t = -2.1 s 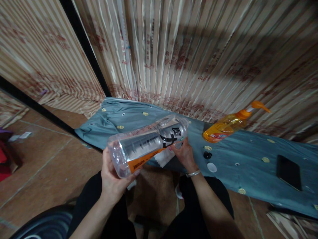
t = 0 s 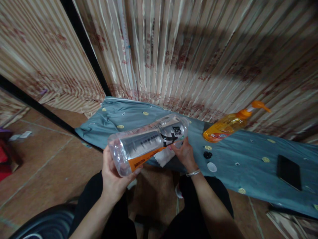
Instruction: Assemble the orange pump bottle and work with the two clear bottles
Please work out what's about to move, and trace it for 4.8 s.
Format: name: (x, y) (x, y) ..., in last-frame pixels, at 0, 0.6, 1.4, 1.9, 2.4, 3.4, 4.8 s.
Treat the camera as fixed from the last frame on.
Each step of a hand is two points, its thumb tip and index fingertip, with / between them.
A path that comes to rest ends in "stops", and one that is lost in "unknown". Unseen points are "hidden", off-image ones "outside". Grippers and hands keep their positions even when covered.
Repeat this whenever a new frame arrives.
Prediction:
large clear bottle with silver and orange label: (149, 144) (149, 144) (149, 143) (149, 143) (150, 140) (151, 140) (152, 139)

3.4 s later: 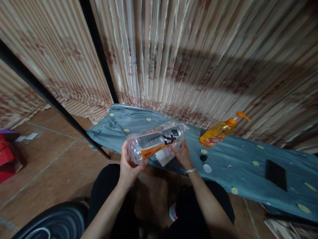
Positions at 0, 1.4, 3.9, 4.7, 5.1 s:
left hand: (150, 161)/(131, 139) (150, 161)/(131, 141) (154, 163)/(131, 141) stops

